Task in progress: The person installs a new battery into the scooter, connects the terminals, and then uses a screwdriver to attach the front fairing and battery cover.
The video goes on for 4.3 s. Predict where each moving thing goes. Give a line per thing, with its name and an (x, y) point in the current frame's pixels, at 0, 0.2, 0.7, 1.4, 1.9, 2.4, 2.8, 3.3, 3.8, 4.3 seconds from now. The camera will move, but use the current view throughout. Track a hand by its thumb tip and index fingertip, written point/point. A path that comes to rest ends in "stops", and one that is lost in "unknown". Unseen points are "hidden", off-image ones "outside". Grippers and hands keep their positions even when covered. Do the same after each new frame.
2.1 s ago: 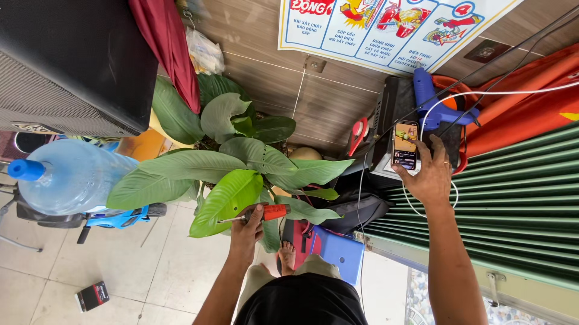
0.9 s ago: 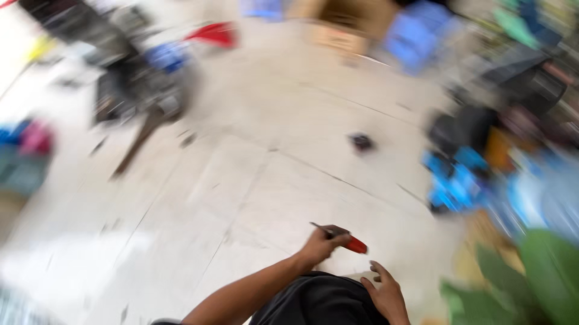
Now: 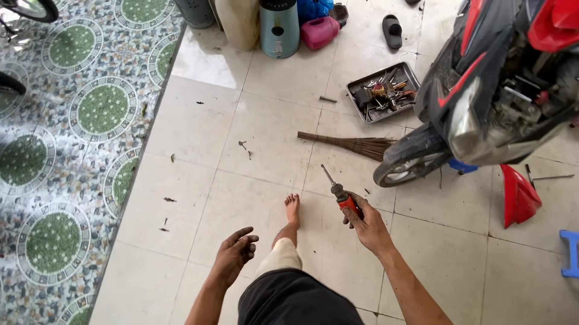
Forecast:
orange-handled screwdriver: (341, 196) (347, 134) (384, 1) outside outside (449, 77) (465, 83) (475, 38) (487, 2) (494, 11)
left hand: (248, 242)/(253, 233) (273, 158)/(277, 162) outside/(354, 0) outside outside outside outside outside outside outside
right hand: (345, 212)/(344, 199) (350, 146)/(350, 139) (386, 6)/outside outside outside (457, 75)/(452, 80) (474, 81)/(471, 85) (474, 33)/(477, 37) outside/(489, 1) (494, 7)/(495, 11)

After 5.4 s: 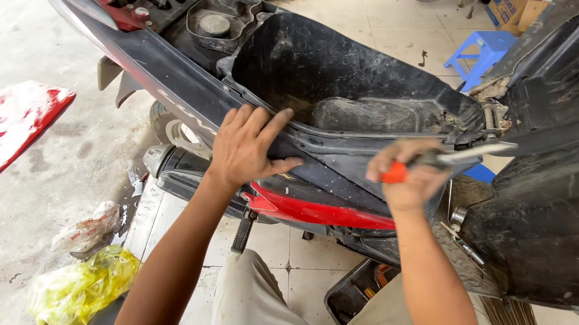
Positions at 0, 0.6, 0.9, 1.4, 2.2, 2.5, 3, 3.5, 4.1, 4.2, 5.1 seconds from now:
orange-handled screwdriver: (425, 162) (518, 216) (460, 212) (459, 213) (414, 285) (368, 312) (357, 302) (345, 286) (352, 282) (362, 284) (353, 273)
bunch of metal wrenches and tools: (456, 227) (456, 227) (456, 227) (456, 227) (456, 227) (458, 220) (483, 268) outside outside stops
left hand: (302, 164)/(288, 116) (315, 176)/(307, 150) (312, 168)/(301, 143) (309, 163)/(301, 143) (380, 268)/(385, 270) (376, 288)/(371, 308) (365, 279)/(357, 300) (353, 267)/(346, 283) (364, 269)/(350, 280) (374, 272)/(358, 280) (366, 260)/(356, 275)
right hand: (428, 185)/(402, 167) (510, 202)/(506, 211) (488, 204)/(473, 209) (479, 206)/(465, 211) (406, 290)/(411, 260) (447, 234)/(466, 233) (464, 287)/(485, 286) outside (483, 294)/(490, 296) (470, 281)/(481, 286) (467, 300)/(473, 286)

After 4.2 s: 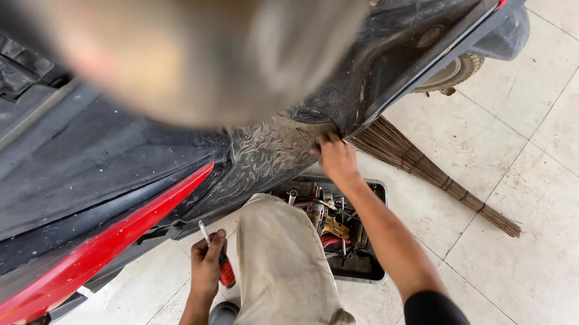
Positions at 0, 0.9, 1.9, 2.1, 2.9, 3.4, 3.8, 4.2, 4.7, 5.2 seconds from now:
orange-handled screwdriver: (220, 259) (209, 255) (217, 253) (208, 259) hidden hidden (299, 211) (284, 207) outside outside
patterned rubber floor mat: (270, 146) (270, 146) (258, 128) (251, 108) (265, 83) (269, 86) (242, 80) (194, 124) (234, 162) (234, 162)
left hand: (224, 236)/(214, 260) (211, 233)/(214, 253) (215, 241)/(203, 223) (206, 248)/(195, 228) (324, 170)/(309, 155) (305, 181)/(298, 170) (296, 175)/(292, 163) (282, 194)/(287, 181) outside outside
right hand: (311, 154)/(323, 147) (322, 169)/(318, 153) (225, 223)/(208, 198) (246, 160)/(245, 153) (255, 57)/(250, 44) (239, 71)/(237, 62) (252, 60)/(231, 34) (178, 72)/(173, 35) outside outside

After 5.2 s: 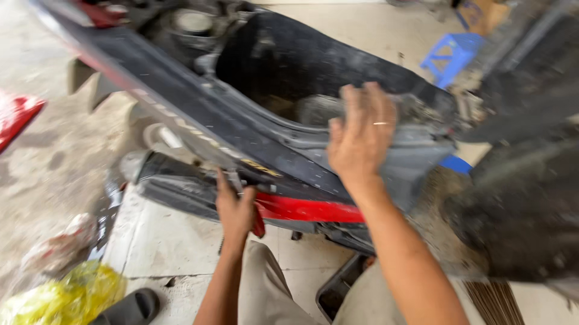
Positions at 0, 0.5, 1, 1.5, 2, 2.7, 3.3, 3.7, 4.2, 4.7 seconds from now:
orange-handled screwdriver: (249, 206) (338, 250) (346, 268) (346, 265) (348, 250) (346, 123) (334, 98) (325, 93) (300, 80) (334, 97)
left hand: (253, 194)/(223, 172) (278, 244)/(303, 240) (288, 254)/(295, 251) (298, 254)/(299, 254) (307, 246)/(311, 241) (301, 146)/(301, 139) (311, 142)/(306, 125) (312, 135)/(299, 133) (304, 135)/(288, 133) (319, 186)/(314, 155)
right hand: (335, 127)/(348, 92) (349, 270)/(342, 247) (369, 290)/(357, 266) (369, 285)/(358, 261) (372, 269)/(362, 251) (356, 129)/(358, 109) (349, 94)/(338, 87) (349, 99)/(330, 82) (318, 89)/(297, 68) (348, 110)/(343, 87)

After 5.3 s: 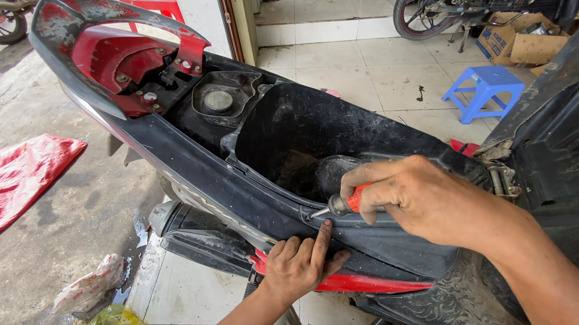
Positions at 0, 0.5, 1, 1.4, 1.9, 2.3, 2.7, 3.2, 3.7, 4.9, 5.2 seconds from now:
orange-handled screwdriver: (348, 201) (347, 195) (347, 207) (351, 201) (350, 198) (347, 192) (346, 190) (348, 198) outside (513, 315) (566, 316)
patterned rubber floor mat: (466, 293) (466, 293) (466, 293) (466, 293) (466, 293) (466, 293) (466, 293) (466, 293) (469, 293) (494, 261) (525, 265)
left hand: (350, 255)/(327, 226) (347, 252)/(327, 224) (335, 240)/(319, 220) (336, 218)/(326, 203) (330, 217)/(325, 205) (327, 216)/(321, 214) (323, 212)/(311, 216) (302, 218)/(298, 207) outside (392, 321)/(395, 320) (492, 297)/(498, 298)
right hand: (388, 206)/(375, 222) (379, 201)/(361, 179) (351, 172)/(385, 202) (369, 184)/(378, 176) (357, 204)/(359, 179) (357, 197)/(354, 177) (350, 209)/(348, 170) (353, 222)/(370, 172) (407, 323)/(415, 302) (484, 317)/(489, 291) (550, 300)/(578, 293)

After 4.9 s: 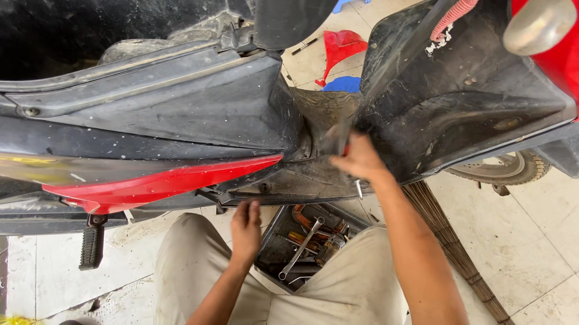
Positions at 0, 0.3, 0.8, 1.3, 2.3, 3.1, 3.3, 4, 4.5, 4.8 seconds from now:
orange-handled screwdriver: (348, 158) (384, 142) (330, 117) (326, 119) (336, 135) (339, 133) stops
patterned rubber floor mat: (339, 122) (366, 117) (357, 89) (355, 91) (357, 91) (359, 91) (359, 92) (356, 96) stops
left hand: (255, 206)/(262, 205) (336, 151)/(345, 152) (380, 139)/(381, 136) (311, 160)/(319, 155) (314, 159)/(319, 158) (308, 160)/(313, 153) (307, 159)/(312, 152) (307, 157)/(311, 154) (316, 157)/(317, 150) (312, 158)/(316, 152)
right hand: (327, 169)/(330, 147) (372, 134)/(389, 119) (327, 121)/(337, 101) (323, 124)/(332, 109) (340, 137)/(344, 122) (345, 138)/(352, 122) (343, 138)/(352, 121) (348, 142)/(348, 132) (351, 136)/(346, 127) (351, 135)/(346, 125)

